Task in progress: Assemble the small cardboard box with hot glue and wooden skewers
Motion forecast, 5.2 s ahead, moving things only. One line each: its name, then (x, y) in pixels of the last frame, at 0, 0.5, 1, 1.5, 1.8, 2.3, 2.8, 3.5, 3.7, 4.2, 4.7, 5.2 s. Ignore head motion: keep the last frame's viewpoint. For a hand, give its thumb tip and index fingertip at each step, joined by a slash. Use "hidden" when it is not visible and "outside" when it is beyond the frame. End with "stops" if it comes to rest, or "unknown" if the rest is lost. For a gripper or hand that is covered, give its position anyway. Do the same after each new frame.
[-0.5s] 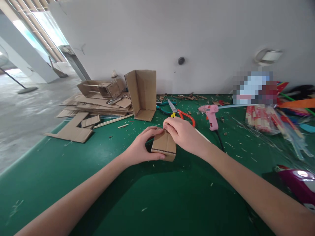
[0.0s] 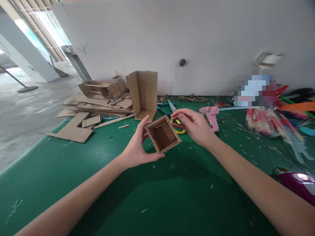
small cardboard box: (163, 134) (162, 137) (163, 138) (164, 139) (165, 139) (164, 141) (159, 131) (161, 133) (167, 131) (163, 136) (167, 145) (166, 142)
short wooden skewer: (173, 119) (173, 123) (174, 124) (174, 124) (173, 124) (164, 124) (156, 124) (158, 126) (162, 126) stops
left hand: (163, 155)/(151, 116) (161, 154)/(155, 125) (161, 155)/(156, 127) (162, 156)/(156, 127) (163, 156)/(157, 128) (162, 157)/(158, 129) (160, 147)/(151, 123) (161, 149)/(152, 125) (162, 149)/(157, 126) (154, 137)/(155, 131) (162, 147)/(158, 135) (162, 148)/(161, 130)
right hand: (179, 114)/(174, 116) (179, 118)/(175, 123) (177, 120)/(179, 127) (178, 119)/(179, 128) (177, 119)/(179, 128) (171, 130)/(175, 131) (164, 137)/(166, 114) (166, 139)/(163, 123) (171, 131)/(166, 117) (169, 145)/(159, 132) (161, 134)/(156, 129) (171, 115)/(169, 120)

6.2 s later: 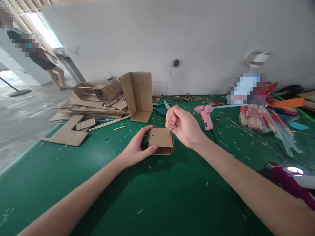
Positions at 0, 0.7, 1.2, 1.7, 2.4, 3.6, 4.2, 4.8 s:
small cardboard box: (161, 141) (164, 140) (166, 140) (168, 139) (169, 139) (168, 143) stops
left hand: (157, 146)/(154, 127) (173, 149)/(169, 131) (176, 150)/(167, 135) (182, 149)/(167, 138) (176, 145)/(168, 140) (163, 145)/(167, 138) stops
right hand: (178, 99)/(177, 121) (174, 104)/(178, 122) (174, 104)/(178, 122) (173, 105)/(179, 123) (173, 105)/(180, 122) (173, 106)/(180, 126) (175, 106)/(181, 125) (173, 110)/(178, 127)

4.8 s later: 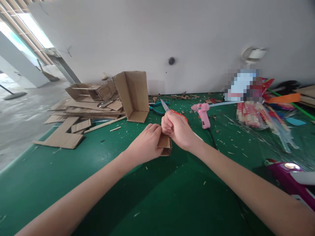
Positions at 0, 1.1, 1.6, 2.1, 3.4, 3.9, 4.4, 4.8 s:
small cardboard box: (164, 144) (155, 120) (165, 119) (163, 121) (163, 125) stops
short wooden skewer: hidden (138, 106) (146, 112) (145, 115) (148, 118) (148, 119) (146, 119) (146, 120)
left hand: (159, 144)/(163, 139) (142, 107)/(132, 100) (141, 110)/(142, 110) (143, 113)/(143, 114) (145, 117)/(139, 120) (145, 117)/(140, 121) (145, 119)/(140, 122) (144, 120)/(141, 122)
right hand: (166, 110)/(172, 127) (163, 117)/(161, 107) (177, 107)/(161, 107) (174, 110)/(163, 106) (173, 113)/(165, 106) (175, 114)/(170, 104) (174, 117)/(168, 107) (173, 117)/(168, 108)

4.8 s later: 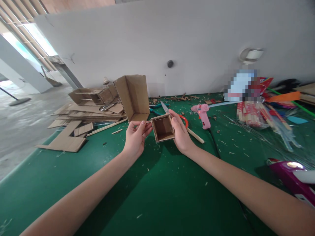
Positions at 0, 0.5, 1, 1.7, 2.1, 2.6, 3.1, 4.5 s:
small cardboard box: (163, 128) (164, 128) (163, 129) (168, 129) (170, 131) (169, 133) (167, 133) hidden
left hand: (144, 122)/(142, 124) (148, 122)/(140, 124) (149, 123)/(142, 125) (158, 136)/(160, 135) (157, 139)/(161, 139) (156, 139)/(159, 140) (156, 140)/(160, 138) (152, 132)/(155, 128)
right hand: (173, 118)/(168, 110) (176, 117)/(167, 112) (173, 120)/(165, 111) (163, 124)/(161, 118) (163, 128)/(161, 121) (164, 130)/(158, 121) (164, 136)/(156, 122) unknown

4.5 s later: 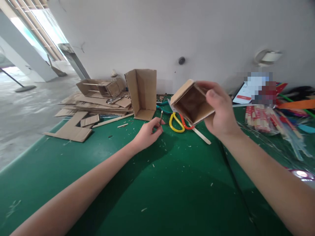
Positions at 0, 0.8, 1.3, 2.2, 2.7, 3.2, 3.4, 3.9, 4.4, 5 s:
small cardboard box: hidden (167, 137) (167, 144) (168, 144) (170, 145) (169, 145) (165, 144) (162, 140) (162, 140) (167, 142)
short wooden skewer: (161, 118) (163, 121) (164, 125) (193, 107) (192, 106) (188, 111) (186, 114) (183, 120) (187, 114) (187, 118)
left hand: (161, 128)/(164, 125) (159, 150)/(169, 122) (160, 146)/(166, 130) (158, 147)/(173, 137) (172, 134)/(174, 131) (166, 137)/(173, 128) (161, 153)/(172, 127) (148, 124)/(155, 125) (159, 139)/(165, 123) (171, 155)/(173, 130)

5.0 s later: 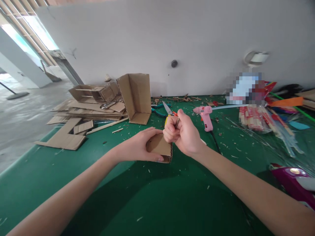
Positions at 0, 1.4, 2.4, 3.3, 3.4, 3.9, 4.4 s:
small cardboard box: (160, 147) (166, 152) (167, 152) (166, 150) (166, 150) (165, 147) (164, 145)
short wooden skewer: (177, 123) hidden hidden (170, 138) (169, 139) (170, 134) (170, 133)
left hand: (164, 160)/(166, 134) (157, 145)/(162, 141) (156, 144)/(161, 140) (152, 147)/(164, 135) (153, 147)/(164, 136) (155, 144)/(166, 134) (155, 142)/(162, 130)
right hand: (184, 102)/(176, 131) (177, 110)/(174, 137) (169, 114)/(167, 133) (163, 130)/(170, 133) (163, 133)/(169, 135) (164, 126)/(170, 129) (164, 124)/(170, 129)

